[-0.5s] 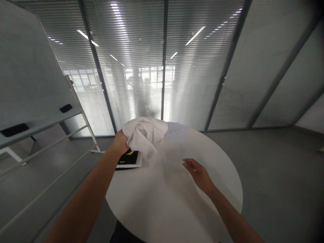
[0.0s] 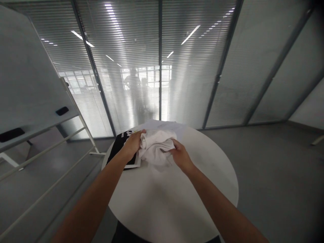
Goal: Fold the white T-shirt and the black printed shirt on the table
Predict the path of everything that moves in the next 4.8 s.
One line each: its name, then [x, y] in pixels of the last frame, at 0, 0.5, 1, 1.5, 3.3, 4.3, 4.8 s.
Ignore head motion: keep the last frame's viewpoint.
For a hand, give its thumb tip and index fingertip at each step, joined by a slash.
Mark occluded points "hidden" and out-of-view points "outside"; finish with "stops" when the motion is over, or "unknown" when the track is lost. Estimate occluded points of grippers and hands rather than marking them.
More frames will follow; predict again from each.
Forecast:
white T-shirt: [157, 147] [183, 154] [170, 155] [162, 156] [174, 133] hidden [170, 173]
left hand: [145, 131]/[148, 136] [156, 141]/[154, 139] [160, 116]/[163, 120] unknown
right hand: [167, 147]/[165, 145] [180, 117]/[177, 116] [177, 122]/[170, 110] [166, 125]/[170, 129] [229, 76]/[235, 80] unknown

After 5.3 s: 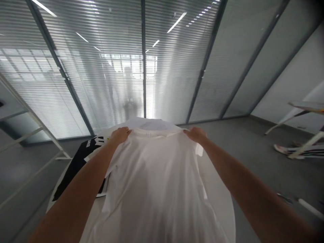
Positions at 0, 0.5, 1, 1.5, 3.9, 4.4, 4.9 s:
white T-shirt: [157, 189] [164, 191] [163, 192] [161, 190] [155, 190] [155, 190] [155, 187]
left hand: [130, 129]/[127, 131] [139, 136]/[135, 138] [134, 144]/[132, 142] [135, 142]/[129, 140] [132, 146]/[135, 147] [131, 141]/[132, 143] unknown

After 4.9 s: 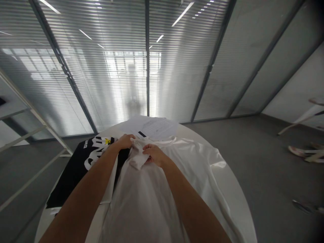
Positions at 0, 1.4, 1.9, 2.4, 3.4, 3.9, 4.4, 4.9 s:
white T-shirt: [159, 196] [160, 194] [160, 194] [160, 196] [174, 201] [175, 199] [175, 199] [175, 196]
right hand: [143, 154]/[144, 149] [144, 150]/[143, 149] [143, 159]/[139, 152] [145, 157]/[143, 155] [221, 154]/[227, 156] [218, 156]/[219, 157] [225, 153]/[225, 152] [221, 153]/[220, 149]

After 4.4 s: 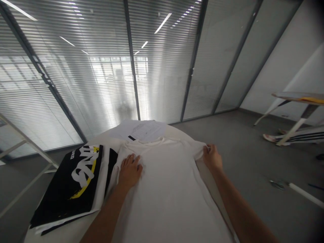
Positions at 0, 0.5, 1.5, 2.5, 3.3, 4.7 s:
white T-shirt: [166, 196] [166, 192] [167, 185] [167, 187] [164, 189] [166, 193]
left hand: [139, 165]/[140, 156] [152, 150]/[155, 152] [179, 142]/[180, 143] [181, 142]/[182, 140] [171, 149]/[173, 143] [178, 155]/[178, 147]
right hand: [205, 147]/[207, 146] [202, 147]/[201, 143] [183, 158]/[180, 146] [189, 158]/[188, 152] [189, 160]/[185, 156] [189, 159]/[186, 159]

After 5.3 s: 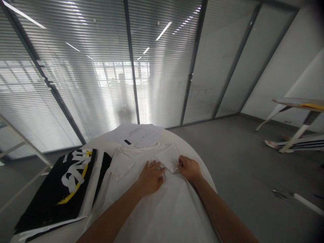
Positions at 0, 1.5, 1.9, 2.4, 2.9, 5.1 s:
white T-shirt: [159, 202] [150, 210] [149, 212] [151, 209] [157, 197] [149, 216]
left hand: [162, 177]/[165, 168] [122, 185]/[126, 175] [122, 185]/[126, 175] [130, 163]/[133, 164] [144, 145]/[146, 145] [164, 156]/[157, 157]
right hand: [181, 165]/[180, 163] [183, 166]/[189, 171] [182, 167]/[184, 170] [178, 166]/[178, 167] [182, 160]/[175, 154] [153, 176]/[147, 170]

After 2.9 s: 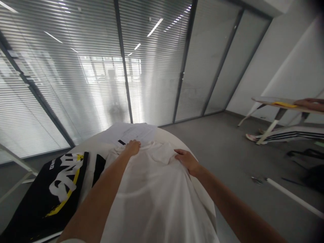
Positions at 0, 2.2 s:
white T-shirt: [154, 196] [147, 216]
left hand: [139, 145]/[141, 144] [160, 155]/[153, 156]
right hand: [177, 158]/[171, 152] [150, 176]/[143, 170]

